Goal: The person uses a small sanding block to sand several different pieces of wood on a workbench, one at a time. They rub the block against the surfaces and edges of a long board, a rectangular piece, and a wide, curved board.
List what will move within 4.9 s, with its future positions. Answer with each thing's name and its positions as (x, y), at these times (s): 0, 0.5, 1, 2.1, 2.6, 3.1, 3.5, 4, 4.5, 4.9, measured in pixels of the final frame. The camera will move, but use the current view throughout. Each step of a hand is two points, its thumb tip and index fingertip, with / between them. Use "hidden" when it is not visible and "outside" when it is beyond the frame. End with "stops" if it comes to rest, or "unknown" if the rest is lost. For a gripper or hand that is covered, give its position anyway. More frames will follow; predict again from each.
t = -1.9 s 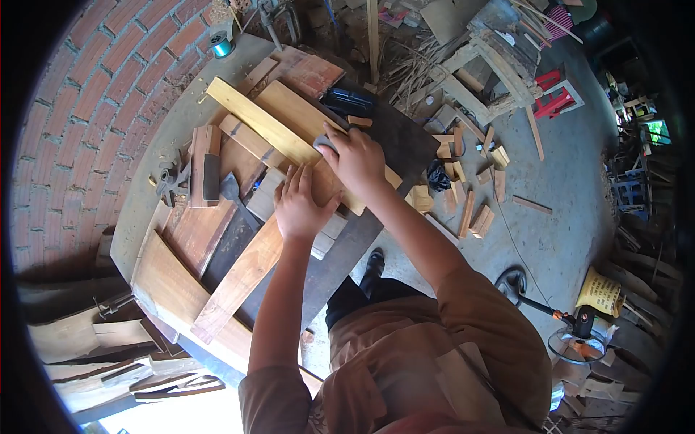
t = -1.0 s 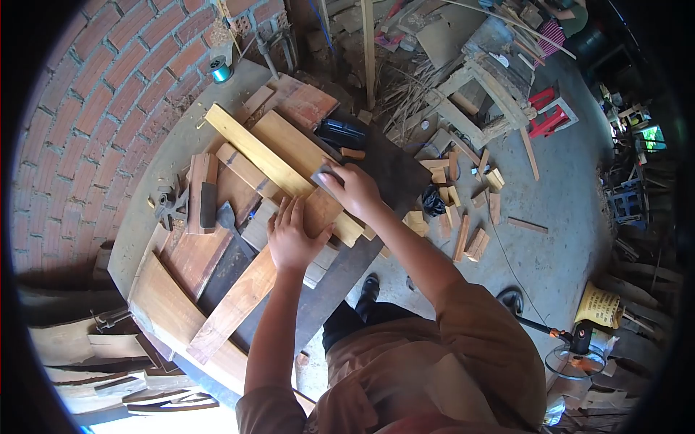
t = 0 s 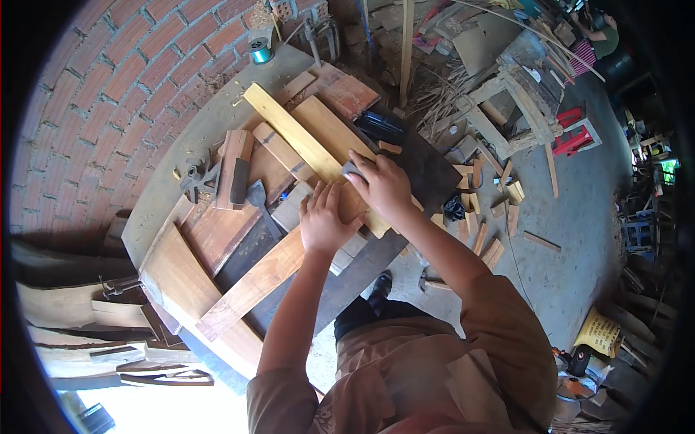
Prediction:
small grey sanding block: (352, 170) (352, 182) (359, 183) (365, 188) (365, 180) (413, 226) (420, 253) (434, 243) (346, 157) (357, 165)
left hand: (362, 215)/(336, 184) (360, 215)/(337, 182) (358, 214)/(336, 182) (355, 214)/(332, 183) (357, 210)/(333, 180) (359, 209)/(332, 182) (361, 210)/(326, 185) (349, 206)/(329, 180) stops
right hand: (350, 176)/(353, 152) (352, 189)/(354, 162) (360, 192)/(364, 167) (364, 198)/(369, 170) (364, 187)/(369, 163) (413, 224)/(414, 203) (417, 257)/(416, 234) (435, 246)/(436, 221) (350, 158)/(347, 134) (357, 168)/(355, 146)

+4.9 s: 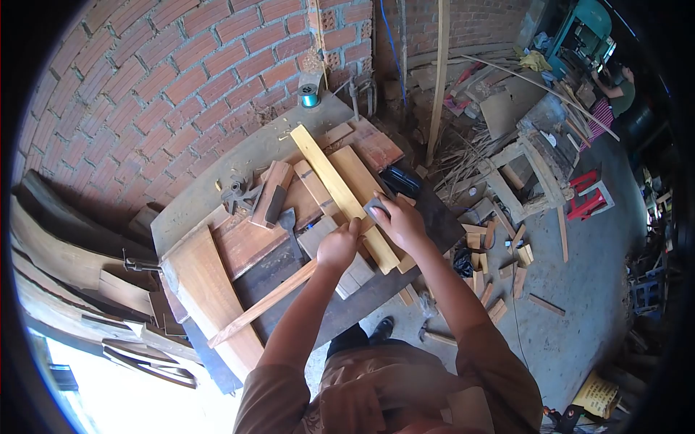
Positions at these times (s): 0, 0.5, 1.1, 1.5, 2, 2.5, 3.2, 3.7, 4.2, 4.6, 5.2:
small grey sanding block: (375, 208) (373, 208) (363, 194) (360, 193) (362, 191) (367, 204) (371, 209) (361, 191) (361, 190) (373, 200) (433, 261)
right hand: (375, 211)/(376, 193) (374, 210)/(375, 190) (364, 197)/(365, 178) (364, 200)/(366, 181) (364, 194)/(365, 176) (368, 208)/(368, 188) (371, 211)/(372, 191) (362, 192)/(363, 176) (362, 189)/(364, 175) (374, 192)/(375, 182) (436, 249)/(435, 239)

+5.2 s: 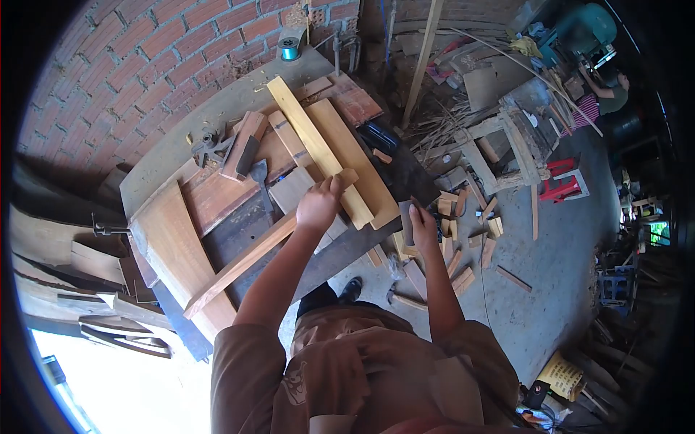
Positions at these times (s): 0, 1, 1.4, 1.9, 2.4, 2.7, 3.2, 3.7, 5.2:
small grey sanding block: (407, 220) (343, 157) (345, 157) (346, 159) (340, 159) (350, 169) (343, 158) (338, 155) (376, 189)
left hand: (337, 194)/(335, 179) (351, 215)/(332, 181) (353, 217)/(331, 182) (350, 214)/(331, 183) (346, 214)/(330, 182) stops
right hand: (412, 207)/(411, 198) (343, 161)/(345, 143) (345, 156)/(350, 143) (348, 160)/(350, 145) (340, 163)/(342, 144) (349, 171)/(352, 154) (341, 158)/(345, 142) (339, 157)/(342, 140) (370, 181)/(370, 168)

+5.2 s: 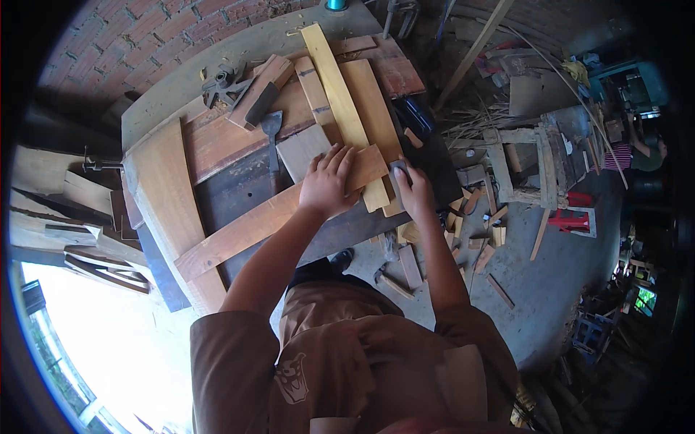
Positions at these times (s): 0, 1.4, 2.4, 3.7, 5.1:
small grey sanding block: (399, 174) (386, 166) (390, 161) (377, 115) (368, 107)
long narrow reddish-brown board: hidden (275, 213) (274, 214) (286, 201) (286, 200)
right hand: (394, 164)/(397, 149) (382, 173)/(392, 152) (389, 168)/(395, 148) (375, 119)/(382, 103) (369, 115)/(374, 96)

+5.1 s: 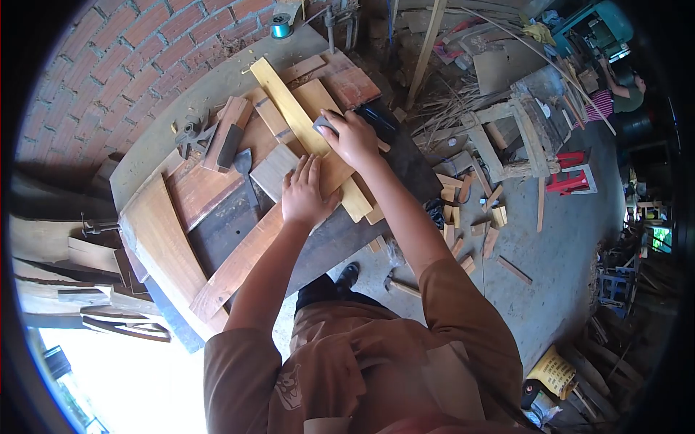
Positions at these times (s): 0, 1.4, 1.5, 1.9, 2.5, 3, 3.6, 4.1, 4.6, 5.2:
small grey sanding block: (324, 126) (333, 138) (357, 160) (351, 151) (350, 156) (336, 140) (331, 125) (348, 137) (350, 140) (369, 160)
right hand: (326, 133)/(326, 114) (335, 144)/(335, 124) (352, 163)/(352, 142) (350, 156)/(354, 131) (344, 165)/(359, 146) (330, 143)/(346, 123) (325, 132)/(338, 113) (342, 134)/(349, 124) (344, 133)/(346, 126) (360, 149)/(361, 145)

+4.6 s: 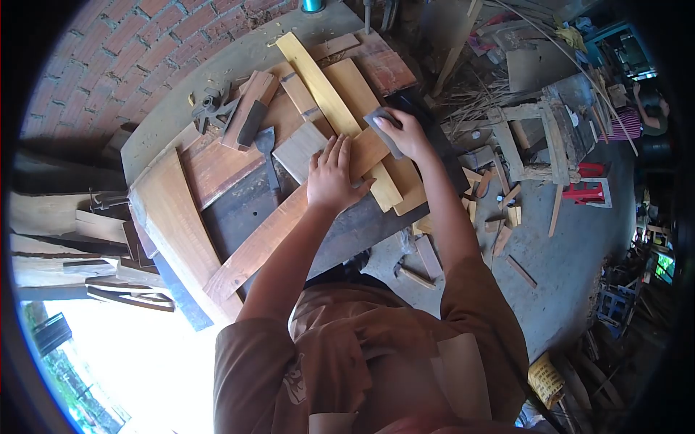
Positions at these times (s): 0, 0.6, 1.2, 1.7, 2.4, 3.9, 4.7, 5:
small grey sanding block: (382, 128) (400, 151) (365, 111) (367, 108) (416, 194) (455, 230) (373, 143) (371, 122)
long narrow reddish-brown board: hidden (287, 215) (285, 216) (286, 215) (291, 209) (285, 203) (261, 222) (263, 216)
right hand: (377, 120)/(379, 112) (393, 139)/(393, 134) (363, 110)/(369, 101) (361, 110)/(377, 93) (408, 198)/(422, 180) (455, 227)/(466, 210) (367, 134)/(376, 118) (368, 113)/(377, 100)

